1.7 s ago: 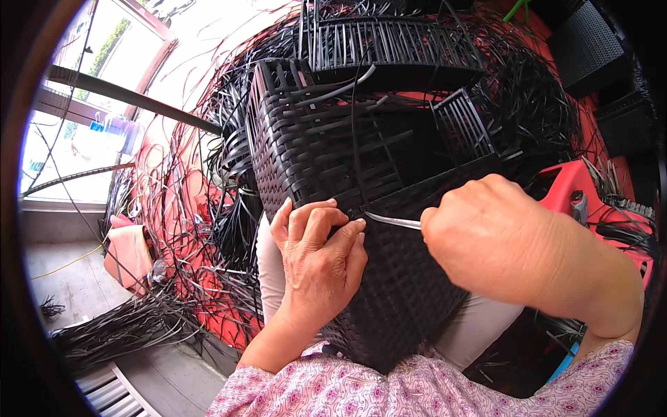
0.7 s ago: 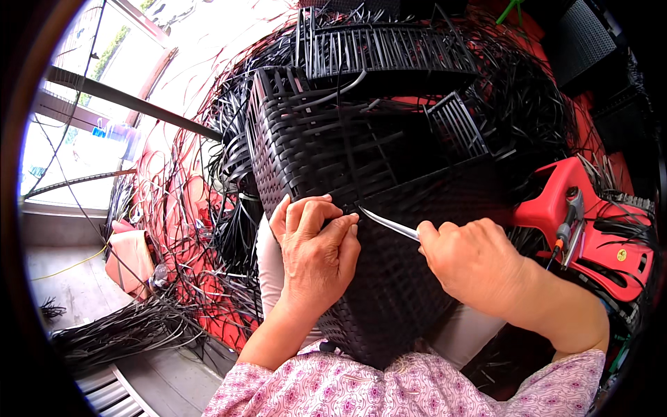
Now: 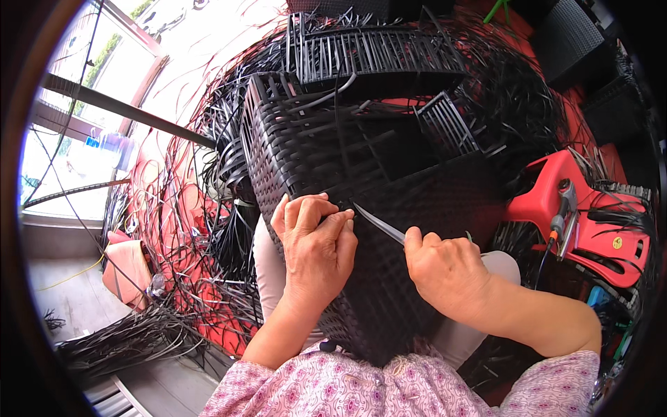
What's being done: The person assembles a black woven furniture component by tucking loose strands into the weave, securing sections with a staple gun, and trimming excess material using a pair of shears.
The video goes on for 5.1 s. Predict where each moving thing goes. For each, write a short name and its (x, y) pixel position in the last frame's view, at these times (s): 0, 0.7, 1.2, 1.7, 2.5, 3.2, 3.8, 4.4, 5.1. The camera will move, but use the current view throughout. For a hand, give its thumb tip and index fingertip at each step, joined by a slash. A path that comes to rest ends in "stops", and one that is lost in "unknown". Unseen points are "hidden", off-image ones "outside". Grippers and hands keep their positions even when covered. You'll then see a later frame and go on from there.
metal weaving tool: (392, 231) (399, 228) (390, 232) (388, 222) (389, 223) (388, 215) (378, 228) (373, 209) (387, 231)
black woven furniture component: (373, 203) (376, 202) (370, 201) (376, 197) (380, 194) (378, 193) (383, 201) (387, 196) (380, 199)
right hand: (424, 254)/(426, 247) (434, 247)/(438, 247) (420, 258)/(419, 241) (406, 248)/(402, 216) (427, 246)/(406, 217) (430, 236)/(416, 219) (409, 263)/(393, 227) (388, 241)/(386, 208) (409, 259)/(403, 228)

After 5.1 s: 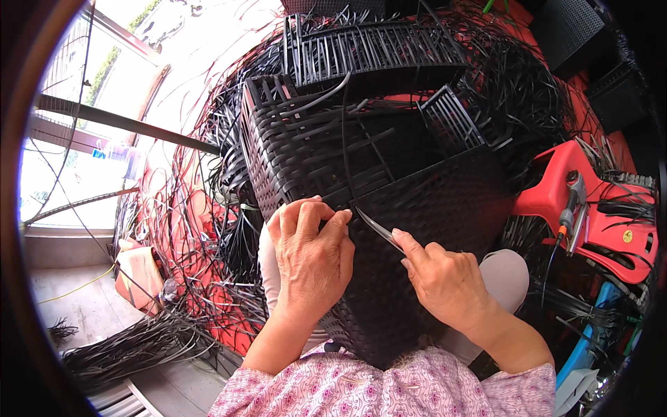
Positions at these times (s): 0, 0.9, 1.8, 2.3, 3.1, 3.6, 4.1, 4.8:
metal weaving tool: (386, 235) (382, 234) (467, 189) (482, 250) (483, 273) (473, 275) (456, 262) (440, 244)
black woven furniture component: (375, 203) (376, 203) (385, 209) (394, 216) (402, 219) (396, 218) (386, 206) (375, 189)
black plastic rattan strand: (345, 144) (345, 144) (345, 144) (345, 144) (345, 144) (345, 144) (345, 144) (352, 104)
left hand: (339, 235)/(346, 215) (341, 233)/(345, 215) (339, 232)/(342, 217) (340, 222)/(341, 208) (335, 187)/(332, 182) (280, 206)/(278, 197) (289, 193)/(287, 185) (343, 154)/(323, 149)
right hand: (408, 262)/(401, 231) (387, 256)/(393, 228) (469, 195)/(475, 197) (488, 280)/(478, 279) (476, 301)/(470, 294) (465, 301)/(461, 294) (450, 291)/(448, 286) (439, 270)/(435, 269)

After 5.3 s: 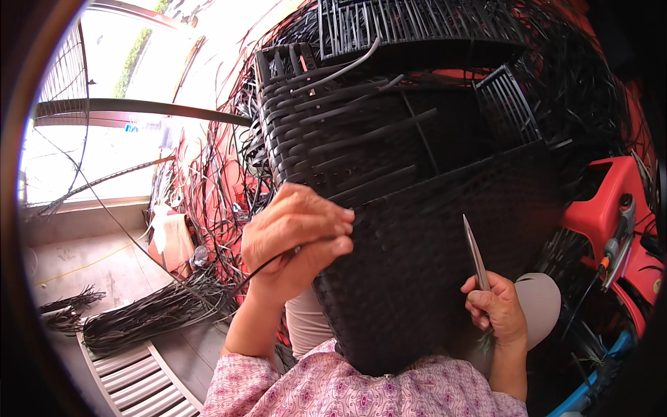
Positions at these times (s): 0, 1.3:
metal weaving tool: (478, 263) (497, 257)
black woven furniture component: (409, 198) (426, 209)
left hand: (355, 245)/(333, 239) (355, 135)/(337, 136)
right hand: (470, 292)/(465, 290) (490, 290)/(479, 272)

